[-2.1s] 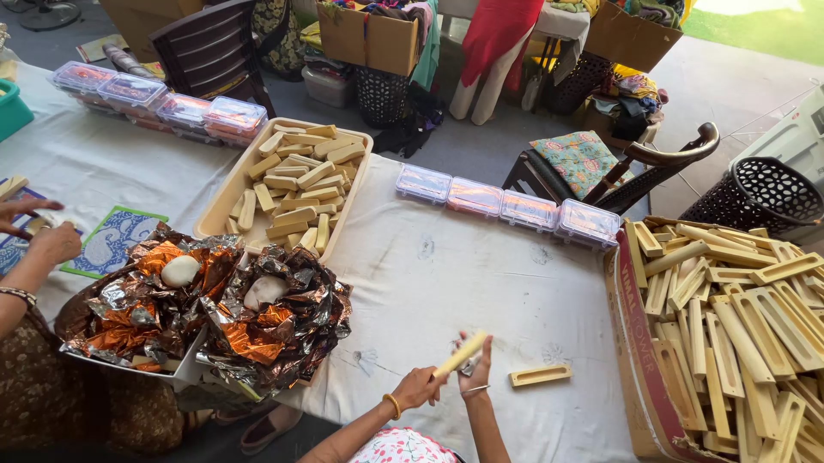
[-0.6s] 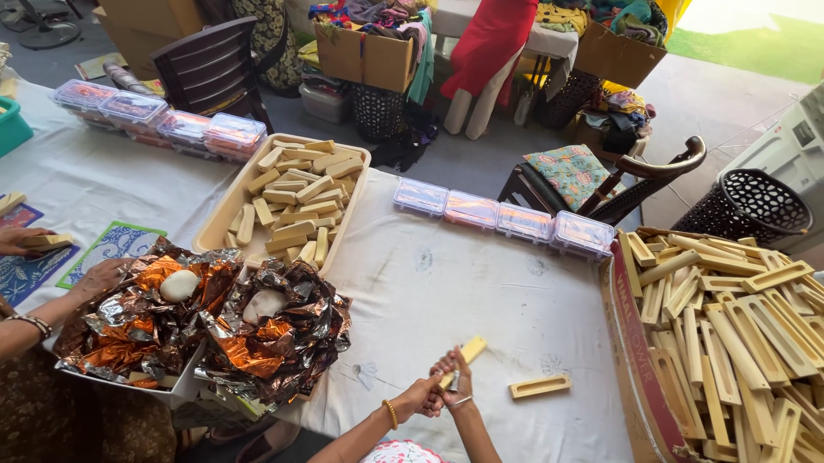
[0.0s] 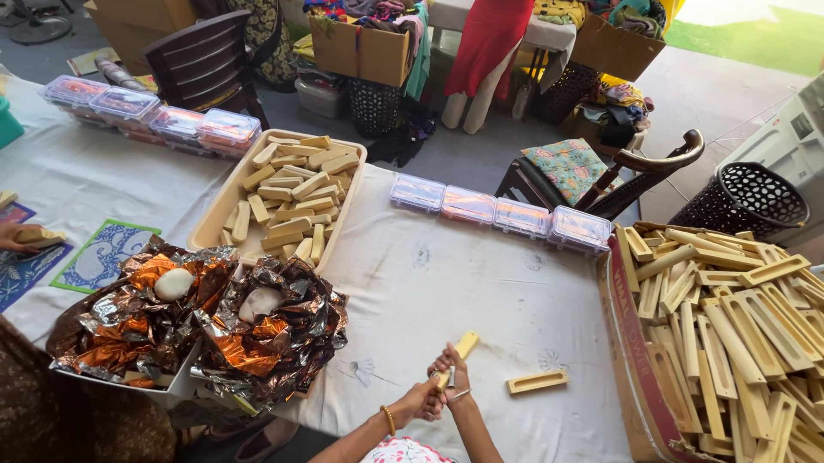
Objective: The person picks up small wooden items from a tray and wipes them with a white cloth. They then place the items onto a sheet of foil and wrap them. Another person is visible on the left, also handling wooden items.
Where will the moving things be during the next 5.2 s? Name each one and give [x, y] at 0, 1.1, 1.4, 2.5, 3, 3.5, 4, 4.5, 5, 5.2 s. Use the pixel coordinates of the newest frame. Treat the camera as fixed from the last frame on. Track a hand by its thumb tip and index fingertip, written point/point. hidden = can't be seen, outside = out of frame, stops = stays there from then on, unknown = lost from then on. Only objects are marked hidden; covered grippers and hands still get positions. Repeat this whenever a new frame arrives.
grooved wooden holder: [456, 360] [415, 364] [410, 368] [445, 380] [455, 376] [453, 364] [444, 390] [441, 365] [407, 380] [412, 382]
white wiping cloth: [451, 374] [430, 370] [425, 370] [466, 351] [463, 359] [441, 378] [482, 361] [431, 386] [424, 387] [434, 390]
left hand: [436, 375]/[442, 401] [412, 347]/[410, 342] [414, 361]/[417, 357] [430, 382]/[429, 405] [437, 377]/[428, 398] [444, 372]/[435, 397] [424, 395]/[421, 415] [430, 387]/[421, 408] [403, 367]/[403, 372] [399, 365]/[402, 364]
right hand: [451, 342]/[450, 354] [414, 373]/[428, 358] [415, 375]/[427, 361] [491, 348]/[463, 349] [458, 350]/[458, 352] [442, 350]/[443, 368] [483, 347]/[480, 359] [425, 356]/[426, 364] [408, 400]/[420, 379] [415, 409]/[428, 393]

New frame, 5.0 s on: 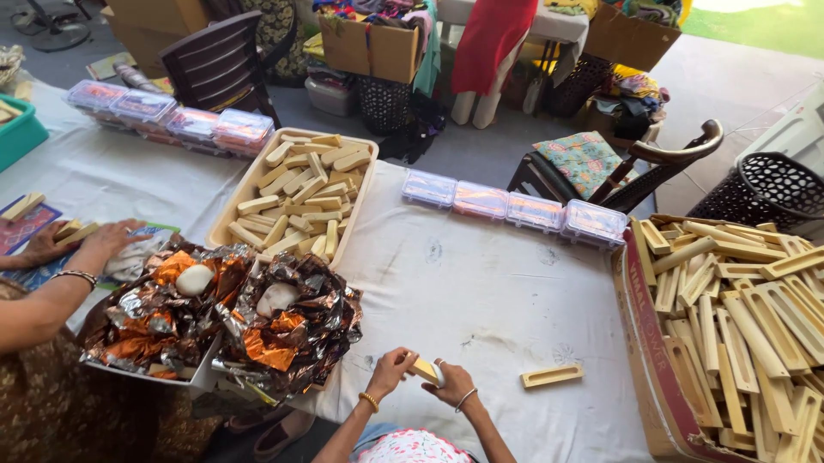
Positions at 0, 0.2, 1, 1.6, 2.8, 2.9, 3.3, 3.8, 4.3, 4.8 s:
grooved wooden holder: [421, 368] [426, 369] [445, 360] [437, 360] [451, 356] [451, 358] [450, 361] [459, 364] [450, 362] [458, 361]
white wiping cloth: [438, 374] [448, 378] [471, 347] [473, 352] [474, 351] [472, 354] [467, 357] [482, 359] [466, 357] [442, 357]
left hand: [417, 355]/[417, 360] [413, 353]/[416, 352] [417, 351]/[420, 346] [415, 353]/[415, 346] [437, 356]/[437, 348] [441, 356]/[442, 345] [429, 351]/[441, 351] [435, 355]/[443, 355] [431, 355]/[440, 353] [428, 349]/[438, 352]
right hand: [422, 387]/[434, 367] [429, 396]/[442, 381] [485, 340]/[468, 347] [475, 343]/[465, 346] [469, 351]/[477, 346] [463, 355]/[472, 351] [456, 363]/[457, 359] [478, 371]/[474, 360] [468, 371]/[462, 362] [437, 370]/[440, 358]

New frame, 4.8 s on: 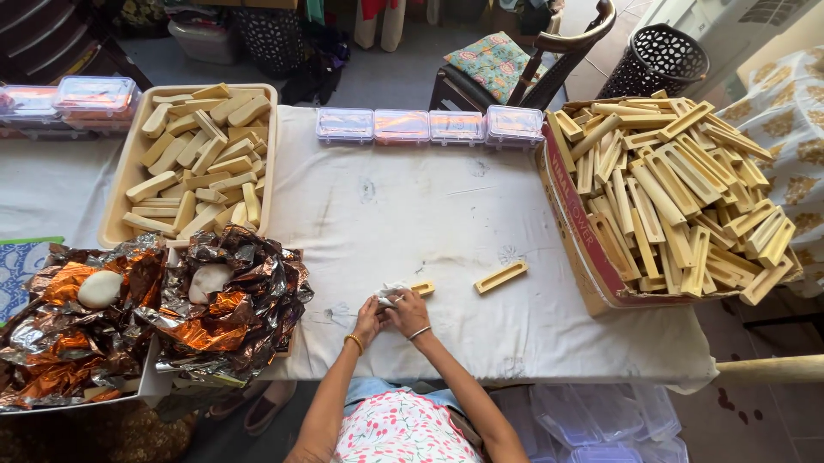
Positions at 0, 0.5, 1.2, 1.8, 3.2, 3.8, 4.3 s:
white wiping cloth: [390, 296] [396, 298] [423, 283] [411, 289] [399, 287] [426, 276] [378, 287]
left hand: [376, 292]/[387, 292] [379, 294]/[388, 290] [380, 295]/[389, 290] [378, 295]/[388, 289] [371, 294]/[384, 290] [377, 295]/[386, 290] [362, 283]/[386, 283]
right hand: [389, 309]/[389, 297] [384, 315]/[394, 296] [409, 298]/[419, 287] [412, 307]/[410, 290] [396, 299]/[392, 287] [427, 287]/[434, 270] [373, 304]/[373, 296]

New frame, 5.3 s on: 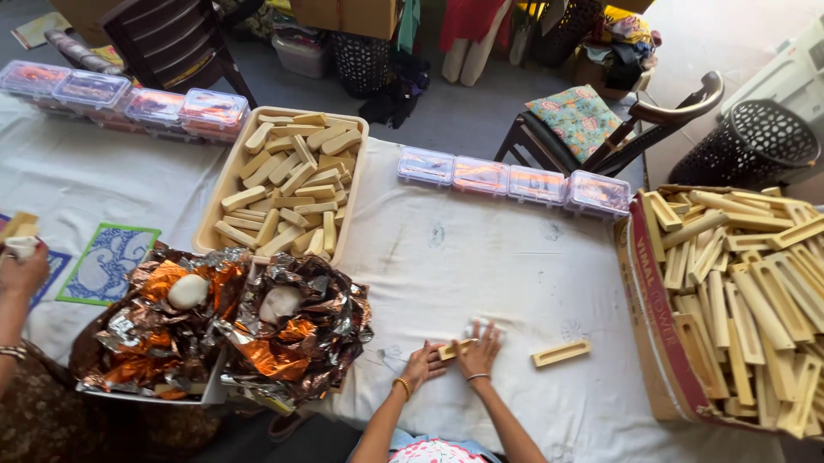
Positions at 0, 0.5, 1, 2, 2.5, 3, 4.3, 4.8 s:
grooved wooden holder: [457, 347] [462, 338] [462, 339] [461, 340] [450, 352] [450, 350] [476, 370] [481, 361]
white wiping cloth: [484, 329] [467, 333] [450, 348] [453, 346] [482, 327] [476, 320] [503, 340] [517, 339]
left hand: [428, 336]/[448, 342] [435, 340]/[442, 342] [427, 339]/[440, 345] [426, 343]/[444, 346] [437, 353]/[445, 348] [434, 349]/[443, 350] [458, 373]/[472, 387] [466, 360]/[468, 374]
right hand: [452, 338]/[479, 317] [453, 355]/[458, 326] [432, 373]/[433, 343] [429, 372]/[440, 338] [440, 346]/[465, 313] [451, 338]/[459, 310] [491, 330]/[497, 327] [516, 336]/[522, 321]

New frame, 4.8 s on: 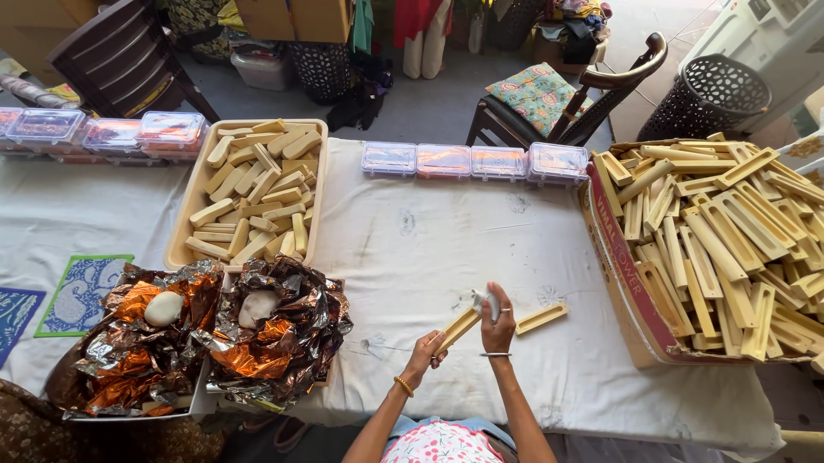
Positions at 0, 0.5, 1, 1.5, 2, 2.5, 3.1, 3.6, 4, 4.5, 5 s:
grooved wooden holder: [457, 329] [460, 315] [459, 315] [443, 301] [460, 312] [456, 337] [452, 317] [461, 349] [449, 319] [457, 330] [452, 339]
white wiping cloth: [487, 302] [491, 296] [484, 291] [445, 321] [449, 327] [494, 305] [455, 333] [495, 317] [448, 327] [461, 309] [471, 327]
left hand: [443, 332]/[448, 345] [447, 325]/[439, 319] [447, 320]/[447, 330] [433, 305]/[438, 327] [451, 323]/[451, 349] [443, 343]/[431, 367] [440, 328]/[442, 359] [446, 357]/[436, 384] [439, 334]/[442, 363] [444, 342]/[437, 369] [442, 345]/[430, 370]
right hand: [486, 299]/[489, 284] [480, 285]/[476, 288] [475, 281]/[472, 279] [460, 293]/[427, 290] [458, 296]/[455, 300] [483, 289]/[484, 297] [467, 306]/[441, 299] [485, 300]/[482, 296] [435, 315]/[431, 309] [459, 298]/[454, 296] [477, 297]/[471, 290]

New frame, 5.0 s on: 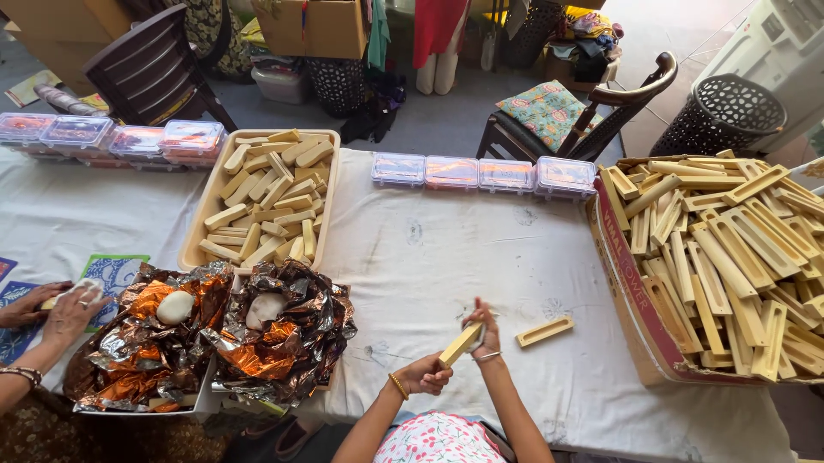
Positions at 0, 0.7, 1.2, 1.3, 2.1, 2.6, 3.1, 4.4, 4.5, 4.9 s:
grooved wooden holder: [458, 346] [465, 347] [466, 334] [466, 345] [431, 335] [433, 335] [447, 335] [374, 242] stops
grooved wooden holder: [545, 332] [545, 332] [545, 332] [545, 332] [545, 332] [545, 332] [545, 332] [534, 321] [510, 324] [441, 338]
white wiping cloth: [478, 334] [491, 324] [466, 321] [486, 324] [449, 346] [456, 340] [482, 321] hidden hidden [438, 351]
left hand: [448, 352]/[435, 376] [448, 351]/[437, 380] [450, 342]/[447, 374] [455, 350]/[443, 378] [430, 325]/[421, 308] [423, 321]/[414, 317] [431, 329]/[432, 337] [417, 346]/[419, 346] [424, 344]/[424, 342] [430, 417]/[548, 285]
right hand: [484, 304]/[478, 297] [492, 302]/[487, 295] [461, 313]/[459, 306] [479, 310]/[478, 305] [435, 351]/[438, 342] [442, 340]/[438, 349] [479, 308]/[473, 309] [508, 325]/[529, 315] [488, 328]/[507, 315] [430, 357]/[434, 348]

